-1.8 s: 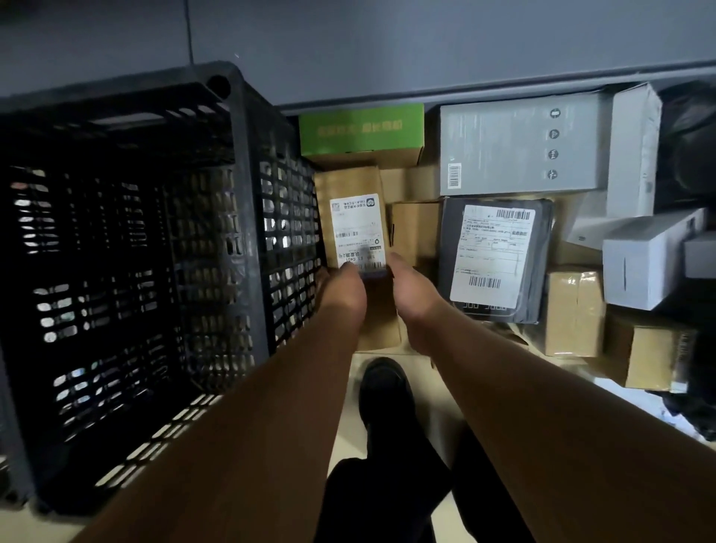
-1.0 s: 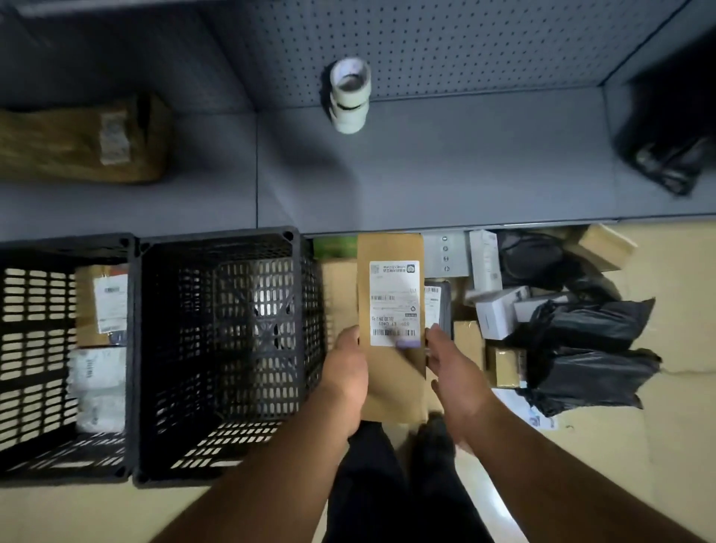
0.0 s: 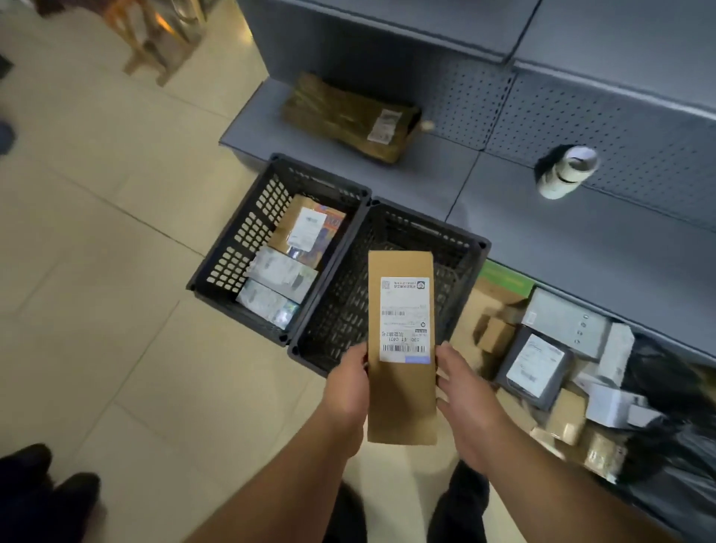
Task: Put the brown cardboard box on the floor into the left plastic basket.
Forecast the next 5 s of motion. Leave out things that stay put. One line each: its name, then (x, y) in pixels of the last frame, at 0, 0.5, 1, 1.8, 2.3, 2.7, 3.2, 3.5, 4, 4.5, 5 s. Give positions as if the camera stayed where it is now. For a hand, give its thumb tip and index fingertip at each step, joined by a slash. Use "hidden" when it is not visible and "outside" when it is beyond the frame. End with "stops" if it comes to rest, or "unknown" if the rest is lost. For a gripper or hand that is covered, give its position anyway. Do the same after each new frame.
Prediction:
long brown cardboard box: (402, 347) (249, 355) (212, 310) (249, 243) (280, 231) (284, 221) stops
left hand: (371, 347)/(398, 347) (188, 365)/(211, 354) (157, 310)/(183, 305) (214, 219)/(231, 231) (255, 213)/(257, 215) (268, 212)/(272, 212) (267, 219)/(272, 218) (254, 220)/(261, 222) (239, 239)/(248, 243) (246, 253)/(259, 256) (326, 312)/(331, 306)
right hand: (443, 343)/(420, 356) (254, 341)/(243, 360) (209, 280)/(202, 294) (250, 232)/(241, 234) (278, 223)/(282, 233) (280, 214)/(284, 227) (283, 209)/(284, 220) (284, 228)/(291, 232) (275, 254)/(276, 259) (312, 287)/(315, 293) (400, 373)/(397, 374)

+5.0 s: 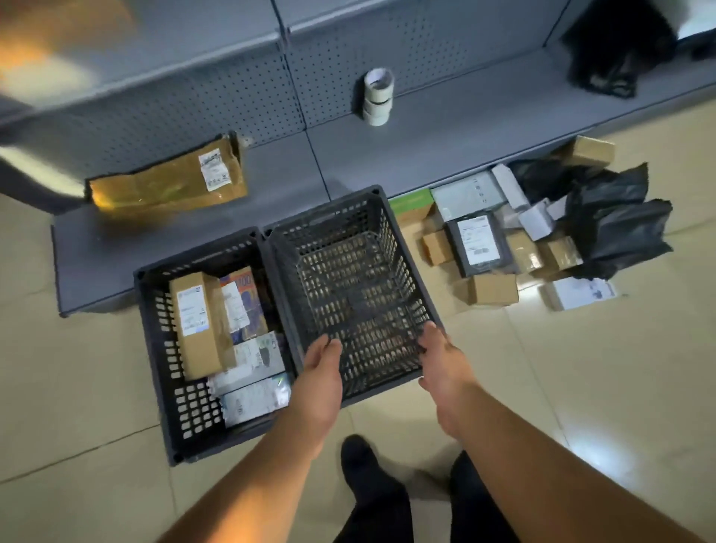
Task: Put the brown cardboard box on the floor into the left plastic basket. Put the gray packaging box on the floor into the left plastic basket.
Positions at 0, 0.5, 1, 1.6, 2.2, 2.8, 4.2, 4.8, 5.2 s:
gray packaging box: (468, 196) (468, 196) (468, 196) (468, 196) (468, 196) (464, 198) (507, 196) (514, 193) (483, 258)
left hand: (334, 340)/(329, 334) (580, 299)/(544, 292) (684, 280)/(635, 280) (609, 215)/(599, 222) (502, 211)/(489, 219) (451, 205)/(443, 212) (471, 190)/(456, 196) (464, 224)/(466, 212) (435, 309)/(453, 286)
right hand: (430, 324)/(425, 330) (654, 335)/(625, 331) outside/(700, 334) (667, 251)/(643, 258) (565, 200)/(547, 213) (504, 201)/(496, 194) (564, 162)/(553, 185) (590, 131)/(569, 159) (533, 183)/(509, 205)

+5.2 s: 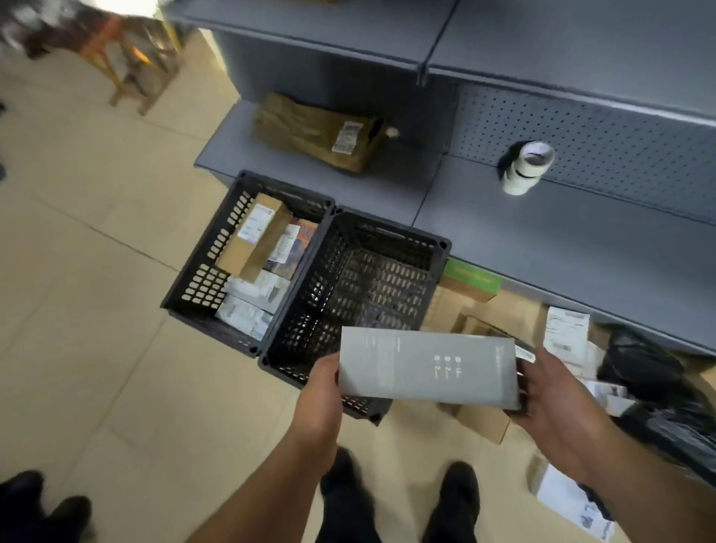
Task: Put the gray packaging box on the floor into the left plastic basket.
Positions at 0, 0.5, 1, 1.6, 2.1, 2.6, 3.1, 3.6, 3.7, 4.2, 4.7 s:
gray packaging box: (430, 367) (271, 378) (193, 330) (209, 264) (253, 252) (276, 246) (283, 236) stops
left hand: (342, 365)/(370, 363) (183, 381)/(211, 377) (127, 356)/(136, 340) (160, 284)/(161, 279) (221, 276)/(227, 276) (254, 266)/(258, 267) (262, 258)/(265, 256) (232, 268)/(237, 269) (223, 262)/(227, 263) (166, 293)/(173, 287) (209, 329)/(217, 319)
right hand: (532, 348)/(498, 348) (346, 337)/(328, 353) (249, 298)/(236, 308) (246, 227)/(250, 244) (280, 221)/(286, 222) (290, 218)/(302, 221) (283, 235)/(297, 237) (272, 239)/(284, 242) (269, 233)/(278, 245) (266, 279)/(276, 296) (302, 341)/(314, 351)

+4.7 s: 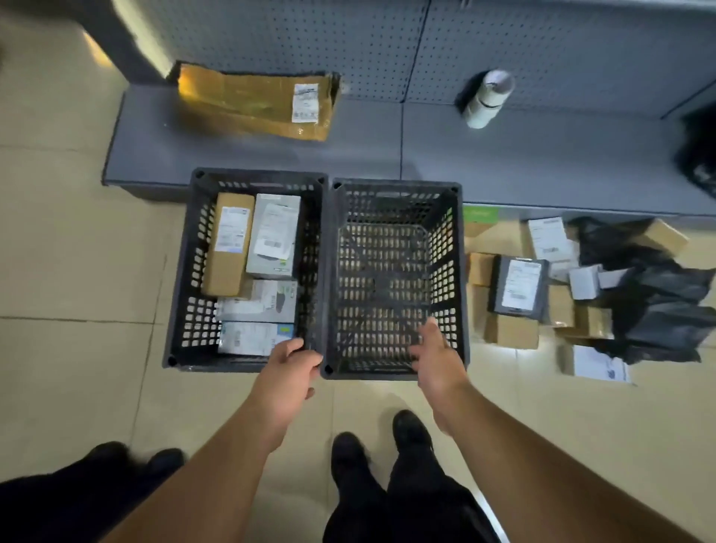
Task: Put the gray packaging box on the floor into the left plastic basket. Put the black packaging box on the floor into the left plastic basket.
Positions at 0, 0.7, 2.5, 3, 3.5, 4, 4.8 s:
black packaging box: (520, 287) (520, 287) (524, 284) (525, 275) (592, 260) (645, 276) (566, 334)
left hand: (314, 353)/(306, 339) (567, 342)/(542, 326) (512, 274)/(503, 282) (518, 264)/(515, 276) (572, 244)/(574, 254) (639, 246)/(601, 268) (537, 336)/(563, 329)
right hand: (430, 320)/(423, 328) (685, 379)/(649, 380) (564, 271)/(556, 273) (557, 253)/(547, 265) (639, 243)/(621, 249) (698, 253)/(685, 250) (607, 294)/(589, 302)

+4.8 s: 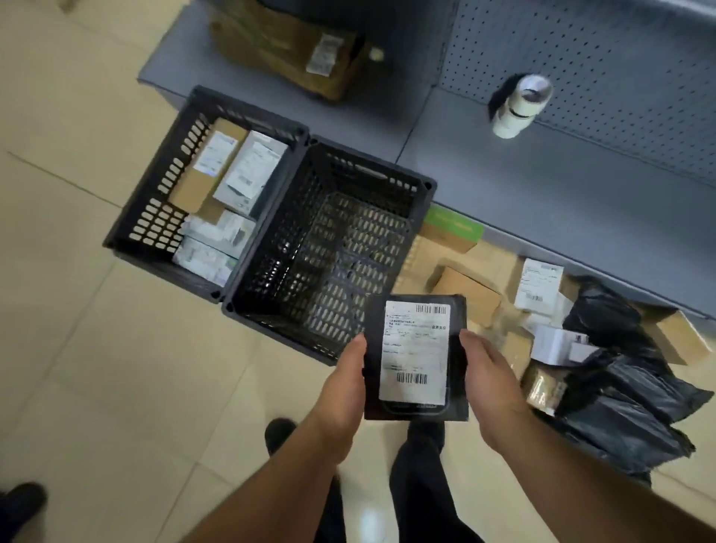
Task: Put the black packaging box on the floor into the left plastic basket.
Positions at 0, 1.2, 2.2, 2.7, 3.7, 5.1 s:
black packaging box: (415, 356) (145, 242) (181, 213) (193, 217) (182, 238) (199, 242)
left hand: (365, 339)/(400, 345) (101, 259)/(118, 250) (143, 185)/(159, 194) (154, 213)/(176, 188) (166, 200)/(162, 200) (186, 254)/(193, 245)
right hand: (468, 330)/(448, 332) (152, 190)/(174, 206) (194, 202)/(222, 210) (205, 223)/(223, 232) (195, 231)/(223, 240) (196, 246)/(231, 248)

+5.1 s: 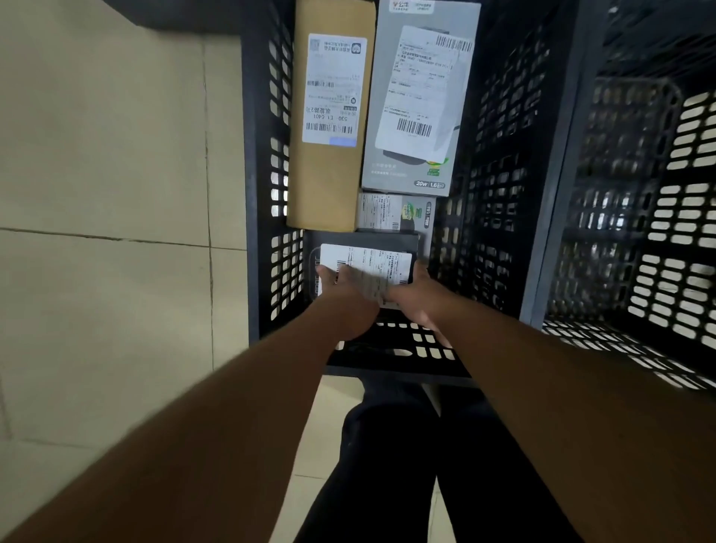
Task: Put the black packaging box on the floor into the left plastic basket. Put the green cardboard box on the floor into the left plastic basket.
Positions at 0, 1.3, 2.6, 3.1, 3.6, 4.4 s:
left hand: (366, 301)/(352, 275) (642, 504)/(547, 396) outside outside outside outside
right hand: (385, 286)/(420, 258) outside outside outside outside outside

